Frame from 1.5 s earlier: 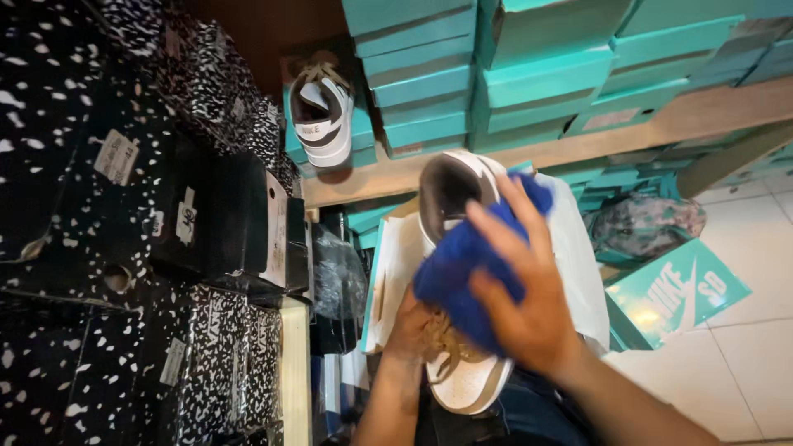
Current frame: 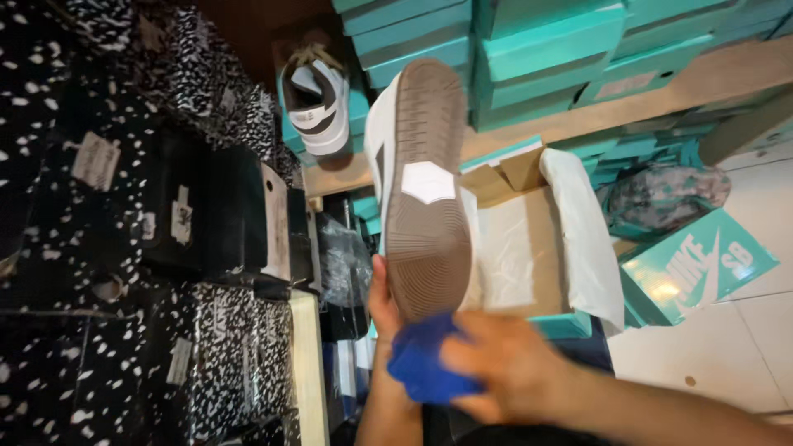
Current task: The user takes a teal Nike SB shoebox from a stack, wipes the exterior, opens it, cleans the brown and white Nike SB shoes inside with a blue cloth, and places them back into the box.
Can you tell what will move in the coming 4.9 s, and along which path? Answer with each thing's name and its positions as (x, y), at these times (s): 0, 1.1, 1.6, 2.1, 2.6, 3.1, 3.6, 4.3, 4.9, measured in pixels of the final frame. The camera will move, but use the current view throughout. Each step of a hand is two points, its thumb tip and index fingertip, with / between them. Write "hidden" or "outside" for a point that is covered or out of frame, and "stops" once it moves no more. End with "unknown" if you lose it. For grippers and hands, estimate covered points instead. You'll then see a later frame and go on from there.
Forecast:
brown and white Nike sneaker: (421, 198) (406, 183) (375, 186) (487, 212) (510, 209) (530, 213) (491, 221) (495, 219) (475, 217)
blue cloth: (430, 357) (394, 267) (751, 166) (673, 242) stops
teal Nike SB shoebox: (496, 242) (496, 242) (496, 242) (496, 242) (496, 242) (491, 249) (488, 242) (486, 241) (468, 246)
left hand: (379, 266)/(419, 249) (356, 365)/(356, 327) (454, 319)/(357, 237) (509, 286)/(449, 217) (519, 284)/(492, 198) (516, 245)/(548, 208) (502, 245)/(525, 212) (531, 285)/(536, 202) (518, 219)/(515, 213)
right hand: (451, 384)/(437, 355) (442, 320)/(412, 317) outside (722, 197)/(753, 185) (554, 228)/(574, 187) (582, 243)/(581, 208) (576, 238)/(576, 205) (576, 238)/(574, 205) (574, 246)/(572, 210)

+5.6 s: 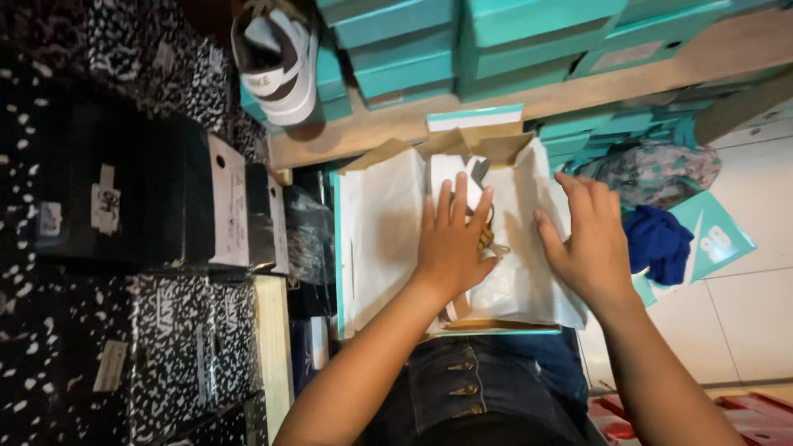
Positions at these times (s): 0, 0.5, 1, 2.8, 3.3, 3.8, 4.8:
brown and white Nike sneaker: (458, 217) (460, 214) (489, 239) stops
brown and white Nike sneaker: (275, 62) (275, 62) (275, 62) (422, 180) (431, 169) (445, 303) (428, 247)
blue cloth: (655, 244) (655, 244) (655, 244) (637, 41) (412, 261) (533, 161) (481, 358)
left hand: (497, 271)/(490, 197) (502, 270)/(489, 199) (317, 74)/(201, 43) (402, 298)/(363, 234) (413, 271)/(437, 253) (466, 415)/(407, 337) (419, 282)/(405, 271)
right hand: (542, 222)/(560, 182) (574, 220)/(567, 204) (667, 209)/(710, 216) (677, 62)/(704, 26) (425, 340)/(423, 330) (510, 232)/(492, 199) outside/(453, 422)

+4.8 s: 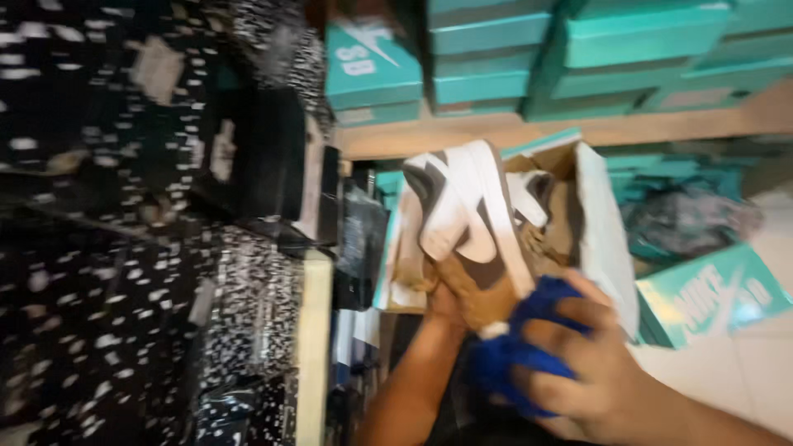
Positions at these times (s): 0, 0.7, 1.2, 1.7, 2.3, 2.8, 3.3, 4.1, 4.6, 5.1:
brown and white Nike sneaker: (535, 217) (535, 217) (535, 217) (535, 217) (535, 217) (535, 217) (535, 217) (535, 217) (520, 224) (533, 227)
brown and white Nike sneaker: (471, 242) (483, 264) (498, 327) (559, 230) (494, 176) (411, 155) (530, 192) (633, 213) (588, 198) (571, 191)
blue cloth: (527, 344) (505, 252) (512, 221) (649, 104) (539, 126) (688, 228) (710, 280) hidden hidden hidden
teal Nike SB shoebox: (502, 242) (502, 242) (502, 242) (502, 242) (502, 242) (502, 242) (502, 242) (502, 242) (502, 242) (521, 231)
left hand: (457, 274)/(445, 262) (461, 229)/(471, 209) (484, 234)/(496, 219) (420, 256)/(453, 234) (460, 248)/(499, 235) (424, 261)/(379, 202) (491, 284)/(449, 207) (504, 272)/(497, 206) (526, 320)/(521, 321) (563, 325)/(565, 332)
right hand: (518, 414)/(515, 386) (529, 234)/(546, 202) (519, 217)/(512, 223) (683, 69)/(605, 81) (534, 167)/(534, 146) (728, 240)/(712, 237) (737, 241)/(754, 255) (708, 254)/(657, 194) (639, 221)/(654, 161) (583, 224)/(629, 158)

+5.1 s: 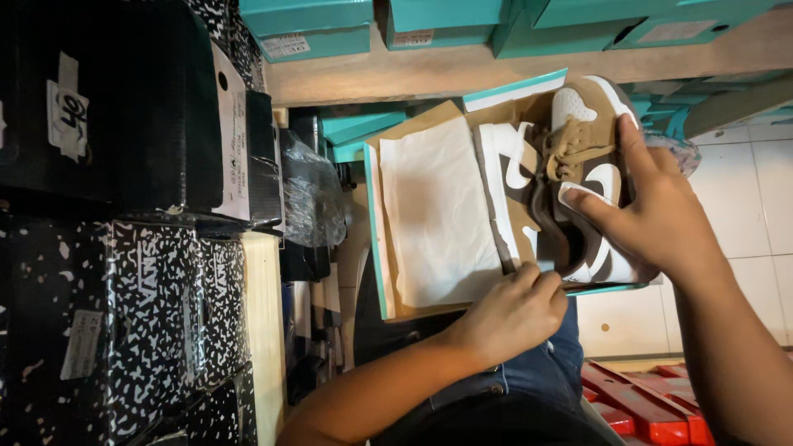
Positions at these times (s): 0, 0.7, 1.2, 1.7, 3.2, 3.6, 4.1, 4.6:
brown and white Nike sneaker: (514, 198) (514, 186) (510, 183) (516, 183) (495, 206) stops
brown and white Nike sneaker: (592, 180) (585, 183) (576, 180) (589, 183) (570, 212) stops
teal Nike SB shoebox: (496, 198) (497, 199) (494, 198) (502, 193) (482, 200) (468, 220) stops
left hand: (543, 306)/(545, 313) (533, 287)/(539, 249) (531, 286)/(536, 251) (526, 288)/(534, 258) (469, 100)/(473, 105) (452, 124)/(461, 130) (458, 117)/(462, 91) (462, 121)/(459, 74)
right hand: (575, 200)/(629, 119) (557, 216)/(604, 138) (551, 214)/(594, 143) (545, 212)/(591, 154) (576, 96)/(569, 88) (569, 132)/(566, 123) (548, 102)/(549, 103) (557, 104)/(551, 111)

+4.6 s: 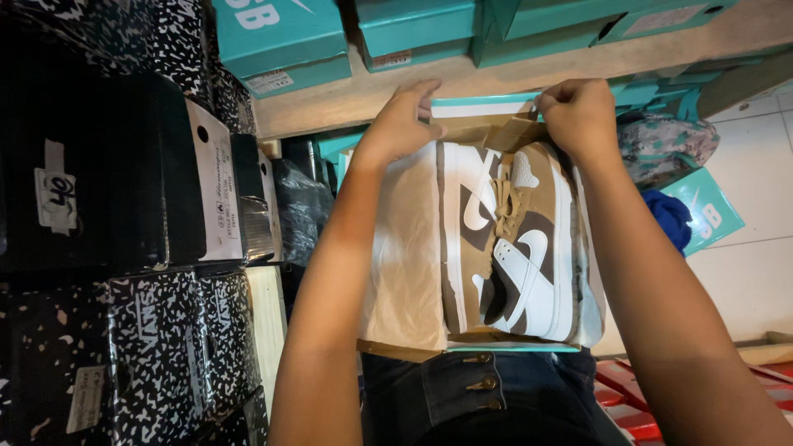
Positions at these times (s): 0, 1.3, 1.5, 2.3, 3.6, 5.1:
left hand: (448, 137)/(442, 90) (444, 122)/(448, 104) (445, 125)/(446, 104) (459, 112)/(456, 118) (452, 159)/(459, 150) (461, 122)/(466, 134)
right hand: (543, 109)/(538, 117) (549, 106)/(550, 106) (528, 111)/(548, 106) (538, 136)/(540, 107) (520, 153)/(525, 138) (529, 146)/(525, 139)

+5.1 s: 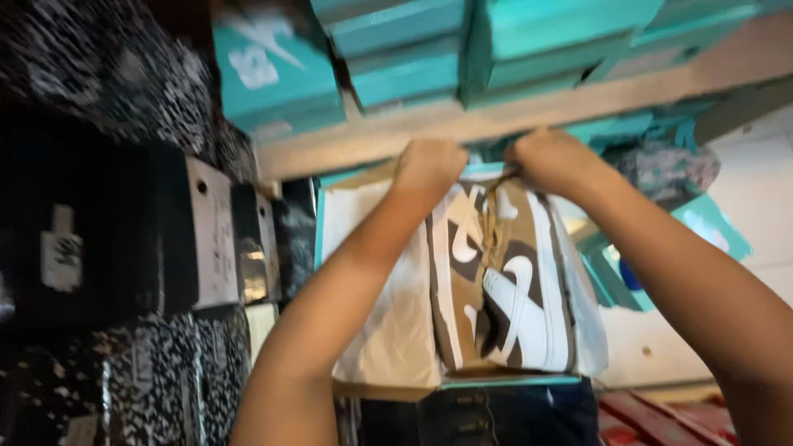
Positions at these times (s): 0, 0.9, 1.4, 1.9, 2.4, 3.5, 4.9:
white tissue paper: (390, 297) (390, 297) (390, 297) (390, 297) (390, 297) (377, 307) (493, 279)
left hand: (449, 164)/(455, 175) (460, 173)/(463, 179) (477, 175)/(469, 174) (491, 181)/(469, 189) (481, 185)/(479, 170) (403, 184)/(407, 182) (561, 291)/(589, 250)
right hand: (516, 185)/(513, 178) (487, 187)/(510, 184) (490, 183)/(503, 174) (487, 187)/(505, 177) (582, 240)/(552, 258) (489, 180)/(486, 177) (504, 191)/(497, 184)

